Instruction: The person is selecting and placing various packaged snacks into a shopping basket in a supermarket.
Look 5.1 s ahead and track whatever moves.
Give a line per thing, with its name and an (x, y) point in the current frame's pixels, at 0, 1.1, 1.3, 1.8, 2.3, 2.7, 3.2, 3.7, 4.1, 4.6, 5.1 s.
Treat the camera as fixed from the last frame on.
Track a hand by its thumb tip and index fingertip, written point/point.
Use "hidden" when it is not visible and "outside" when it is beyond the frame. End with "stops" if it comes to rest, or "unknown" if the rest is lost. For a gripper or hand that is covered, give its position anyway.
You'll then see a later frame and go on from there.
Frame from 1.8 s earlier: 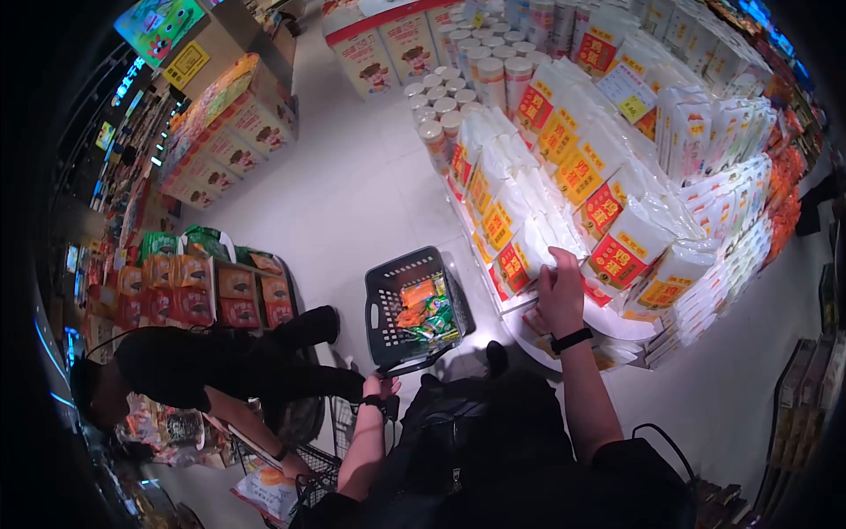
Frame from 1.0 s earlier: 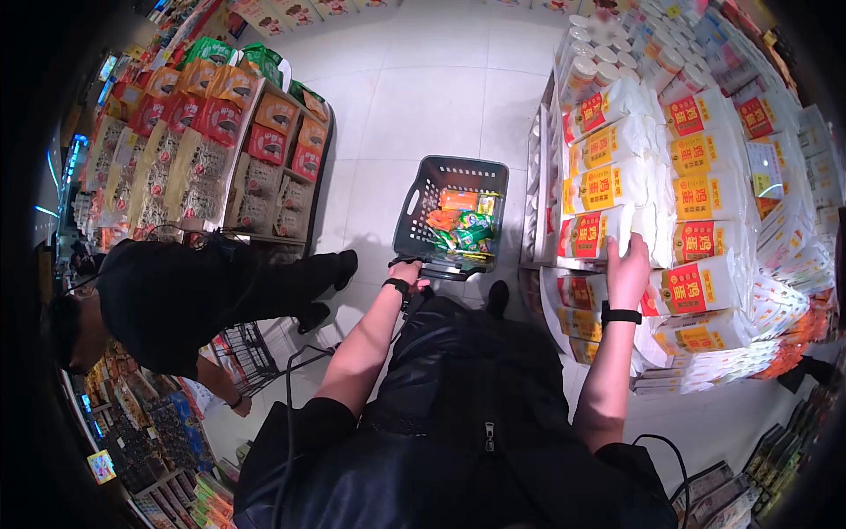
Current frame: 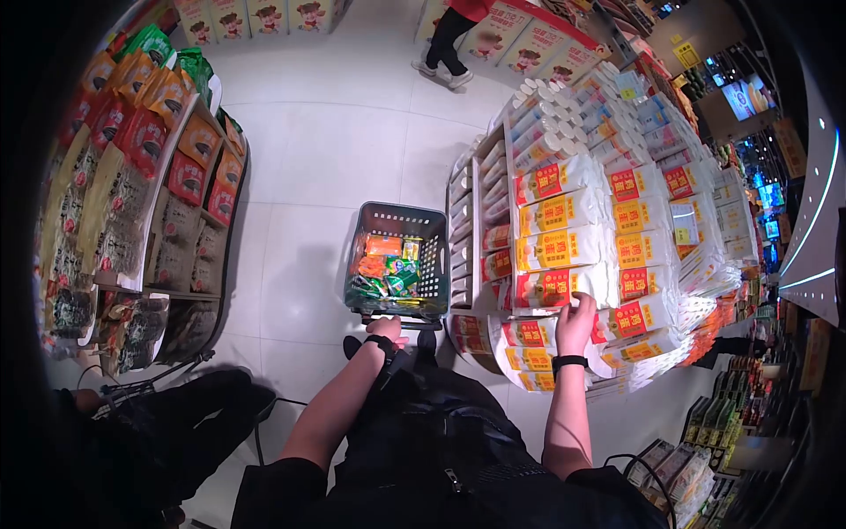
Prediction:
dark wheeled shopping basket: (397, 261) (400, 153) (394, 140) (392, 102) (412, 64) (426, 60) (436, 49) (447, 46) (467, 38) (491, 40) (498, 46)
left hand: (393, 313)/(385, 326) (373, 191)/(372, 196) (358, 168)/(356, 173) (360, 121)/(346, 123) (378, 69)/(371, 73) (385, 52)/(377, 52) (394, 29)/(388, 28) (414, 39)/(408, 40) (439, 31)/(430, 32) (462, 21)/(457, 23) (470, 18)/(465, 18)
right hand: (569, 306)/(576, 296) (450, 229)/(447, 228) (458, 237)/(457, 239) (437, 216)/(438, 223) (417, 176)/(417, 183) (437, 126)/(435, 131) (436, 106)/(435, 115) (438, 68)/(437, 78) (438, 68)/(436, 77) (461, 84)/(458, 89) (468, 76)/(464, 80)

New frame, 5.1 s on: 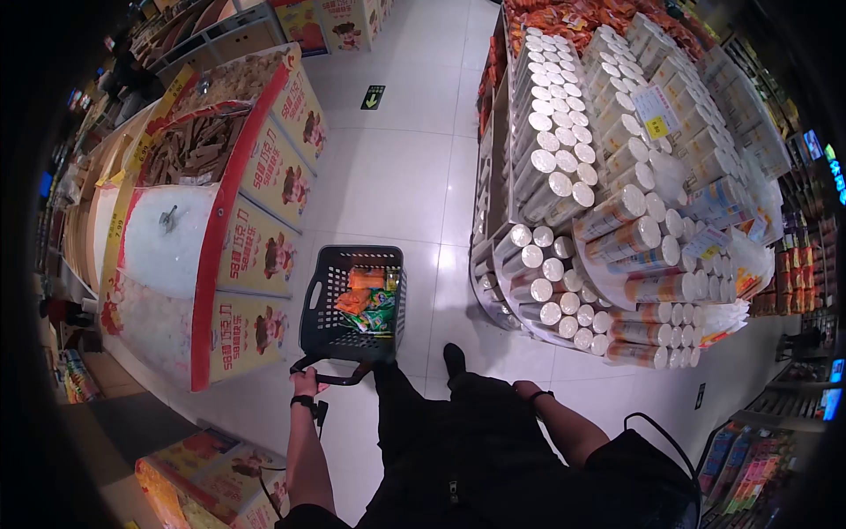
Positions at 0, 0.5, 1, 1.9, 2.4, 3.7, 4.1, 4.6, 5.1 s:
dark wheeled shopping basket: (354, 303) (352, 267) (352, 238) (346, 205) (362, 165) (378, 79) (386, 64) (406, 45) (425, 34)
left hand: (311, 368)/(308, 372) (310, 322)/(306, 317) (305, 276)/(306, 280) (281, 221)/(273, 224) (312, 167)/(306, 176) (341, 63)/(336, 70) (349, 41)/(343, 45) (379, 17)/(372, 19) (396, 5)/(389, 6)
right hand: (512, 393)/(510, 393) (462, 352)/(463, 354) (452, 349)/(453, 349) (448, 279)/(449, 283) (420, 230)/(423, 235) (438, 109)/(436, 115) (435, 83)/(438, 91) (447, 62)/(449, 68) (471, 24)/(471, 26)

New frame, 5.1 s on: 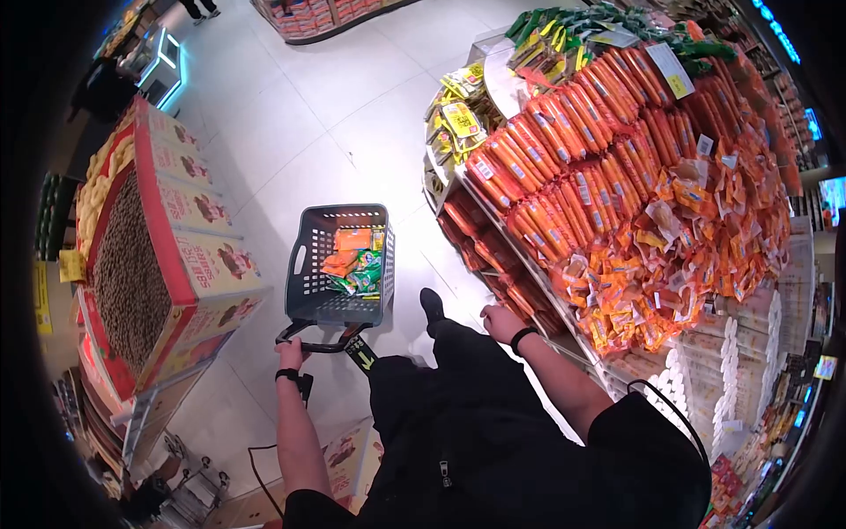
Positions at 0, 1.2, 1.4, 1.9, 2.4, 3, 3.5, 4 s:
dark wheeled shopping basket: (340, 266) (357, 174) stops
orange net pack of sausages: (564, 280) (564, 280) (564, 280) (536, 243) (539, 239) (527, 236) (543, 233) (545, 231)
left hand: (297, 337)/(289, 342) (301, 199)/(300, 212) (335, 210)/(335, 216) (447, 196)/(446, 193) (546, 193)/(545, 198) (568, 186)/(566, 199) (527, 196)/(530, 199) (534, 216)/(528, 211)
right hand: (487, 318)/(484, 315) (530, 235)/(556, 210) (533, 237)/(557, 214) (548, 238)/(565, 225) (551, 238)/(570, 226) (534, 247)/(557, 212) (549, 234)/(565, 206) (546, 228)/(559, 201)

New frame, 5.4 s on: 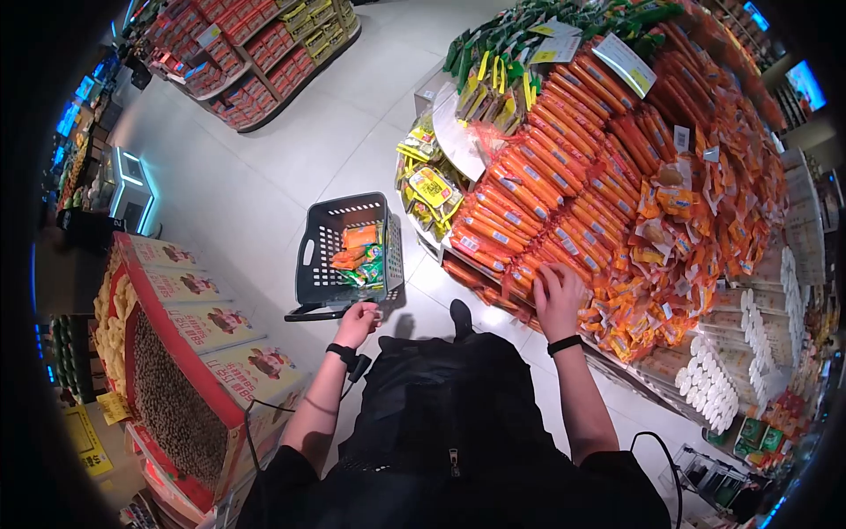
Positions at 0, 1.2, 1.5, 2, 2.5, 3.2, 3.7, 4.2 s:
dark wheeled shopping basket: (348, 251) (351, 257) (353, 258) (346, 230) (348, 210) (343, 202) stops
left hand: (372, 312)/(375, 307) (308, 310)/(317, 310) (315, 311)/(321, 314) (310, 271)/(315, 275) (307, 243)/(314, 245) (296, 226)/(303, 227) (295, 232)/(300, 232) (300, 228)/(308, 233)
right hand: (541, 283)/(545, 268) (490, 182)/(510, 158) (471, 171)/(477, 154) (391, 176)/(383, 169) (316, 220)/(315, 216) (315, 263)/(325, 258) (353, 253)/(360, 248) (475, 225)/(477, 229)

